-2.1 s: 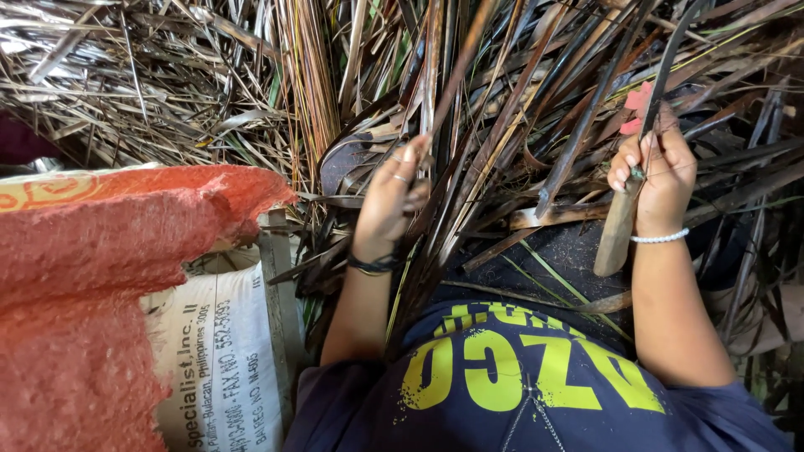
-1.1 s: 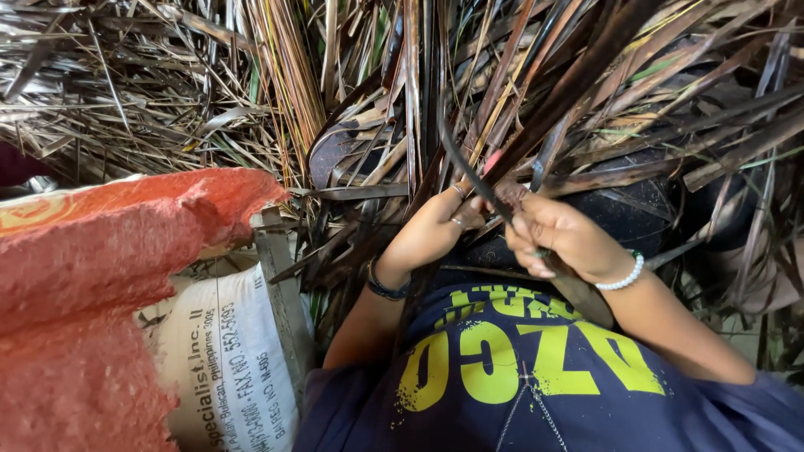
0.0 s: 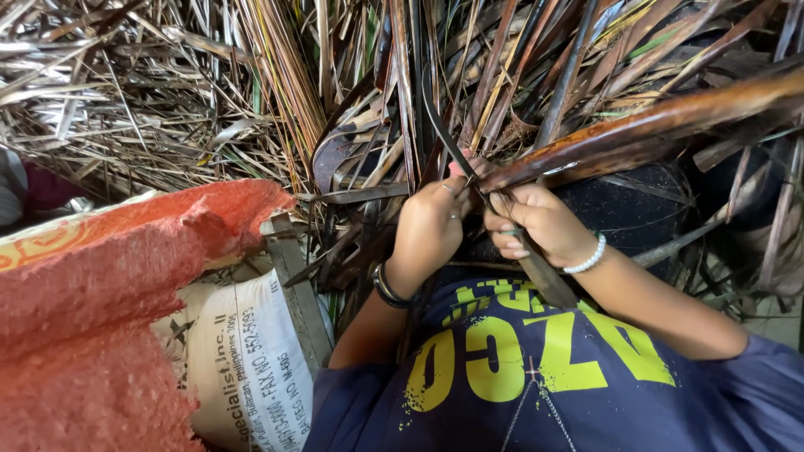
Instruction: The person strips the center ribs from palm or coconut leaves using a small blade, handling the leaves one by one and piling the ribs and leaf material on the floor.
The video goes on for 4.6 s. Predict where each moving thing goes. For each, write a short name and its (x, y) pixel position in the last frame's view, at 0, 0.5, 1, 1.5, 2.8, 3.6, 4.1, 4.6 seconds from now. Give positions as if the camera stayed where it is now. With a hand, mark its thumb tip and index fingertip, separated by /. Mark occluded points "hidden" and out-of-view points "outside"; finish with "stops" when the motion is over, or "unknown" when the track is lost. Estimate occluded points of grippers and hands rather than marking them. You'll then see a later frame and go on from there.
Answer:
curved knife with wooden handle: (484, 195) (488, 197) (627, 129) (619, 89) hidden (782, 89) (542, 156) (511, 180)
long brown palm leaf: (641, 128) (619, 88) (598, 118) (625, 98) hidden (564, 113) (580, 90) (586, 89)
left hand: (462, 195)/(468, 193) (457, 204)/(466, 190) (404, 246)/(422, 224) (427, 202)/(439, 140) (389, 278)/(385, 227) (446, 220)/(448, 213) (492, 207)/(487, 183) (494, 207)/(490, 188)
right hand: (493, 200)/(482, 208) (496, 199)/(495, 211) (633, 132)/(625, 128) (624, 105)/(610, 118) unknown

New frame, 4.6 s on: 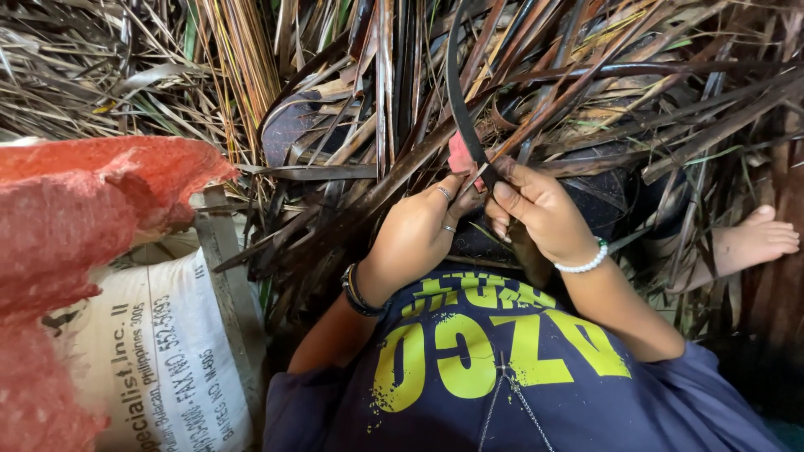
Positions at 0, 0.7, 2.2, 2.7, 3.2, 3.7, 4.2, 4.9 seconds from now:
curved knife with wooden handle: (487, 173) (475, 207) (461, 213) (455, 216) (477, 205) (460, 223) (469, 203) (461, 215)
long brown palm leaf: (572, 94) (603, 117) (573, 108) (567, 111) (563, 115) (563, 108) (557, 96) (540, 114)
left hand: (474, 197)/(468, 179) (453, 213)/(459, 229) (449, 224)/(457, 235) (445, 224)/(438, 246) (436, 230)/(432, 257) (416, 253)/(410, 265) (400, 271)/(402, 266) (412, 253)/(404, 266)
right hand: (496, 186)/(479, 167) (496, 213)/(485, 225) (484, 203)/(476, 218) (473, 225)/(459, 225) (496, 213)/(490, 213) (490, 222)/(470, 214) (484, 225)/(476, 230) (481, 218)/(475, 232)

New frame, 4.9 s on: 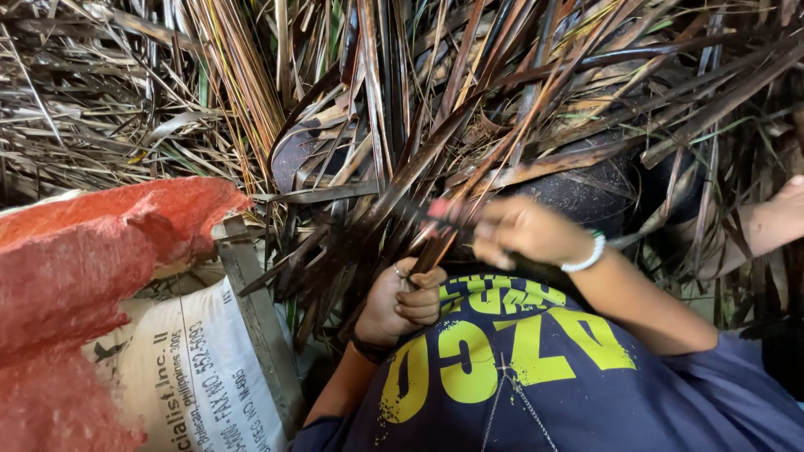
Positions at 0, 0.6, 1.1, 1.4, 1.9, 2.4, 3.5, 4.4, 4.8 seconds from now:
curved knife with wooden handle: (462, 226) (477, 212) (507, 171) (496, 179) (491, 185) (523, 155) (555, 130) (647, 71) (770, 76)
long brown palm leaf: (528, 119) (545, 109) (542, 113) (539, 117) (532, 126) (524, 130) (526, 142) (521, 142) (532, 140)
left hand: (421, 268)/(414, 281) (480, 240)/(464, 218) (453, 262)/(451, 220) (438, 236)/(456, 224) (435, 240)/(437, 230) (397, 265)/(403, 263) (433, 251)/(443, 248) (341, 317)/(348, 323) (318, 322)/(325, 330)
right hand: (482, 227)/(477, 241) (487, 213)/(472, 221) (518, 178)/(494, 175) (507, 190)/(481, 171) (506, 194)/(482, 177) (534, 166)/(518, 140) (567, 148)/(551, 128) (648, 85)/(635, 80) (803, 12)/outside

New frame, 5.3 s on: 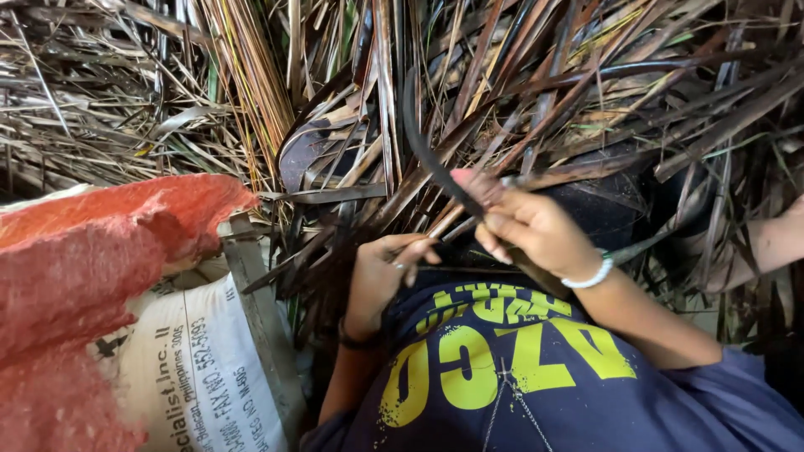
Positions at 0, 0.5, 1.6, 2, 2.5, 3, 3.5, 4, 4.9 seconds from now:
curved knife with wooden handle: (475, 208) (491, 182) (597, 113) (696, 92) (803, 118) (478, 244) (565, 118) (503, 145) (548, 136)
long brown palm leaf: (528, 138) (528, 144) (517, 157) (526, 160) (541, 188) (346, 261) (550, 127) (581, 104) (574, 117)
left hand: (425, 242)/(430, 234) (427, 255)/(437, 253) (357, 297)/(368, 300) (317, 306)/(327, 308) (243, 312)/(254, 315) (31, 276)/(14, 268) (409, 214)/(416, 213) (472, 205)/(455, 167) (477, 210)/(491, 230)
right hand: (486, 215)/(465, 211) (507, 196)/(485, 192) (598, 117)/(582, 126) (693, 75)/(684, 74) outside (513, 252)/(475, 237) (570, 130)/(556, 97) (519, 161)/(498, 139) (570, 140)/(556, 141)

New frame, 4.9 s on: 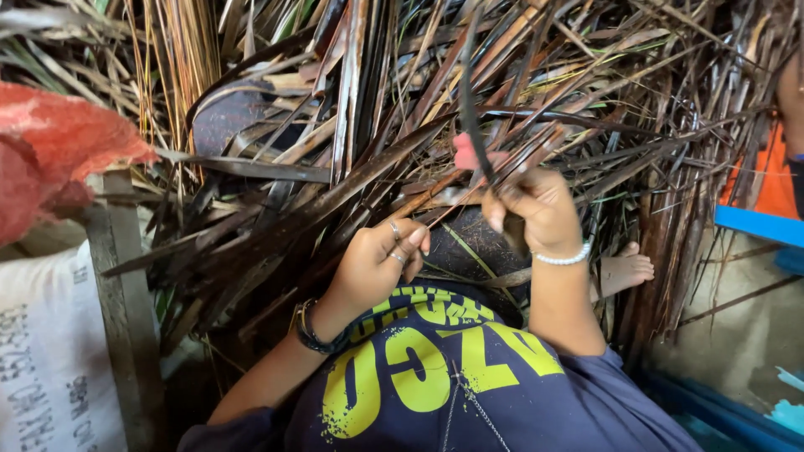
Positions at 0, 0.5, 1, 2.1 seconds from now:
curved knife with wooden handle: (487, 173) (598, 135) (474, 186) (555, 168)
long brown palm leaf: (515, 163) (517, 158) (500, 148) (491, 146)
left hand: (420, 230)/(429, 251) (394, 248)/(399, 268) (407, 256)/(405, 270) (383, 274)/(375, 284)
right hand: (504, 181)/(493, 179) (600, 118)/(603, 108) (486, 197)/(473, 184) (536, 177)/(531, 158)

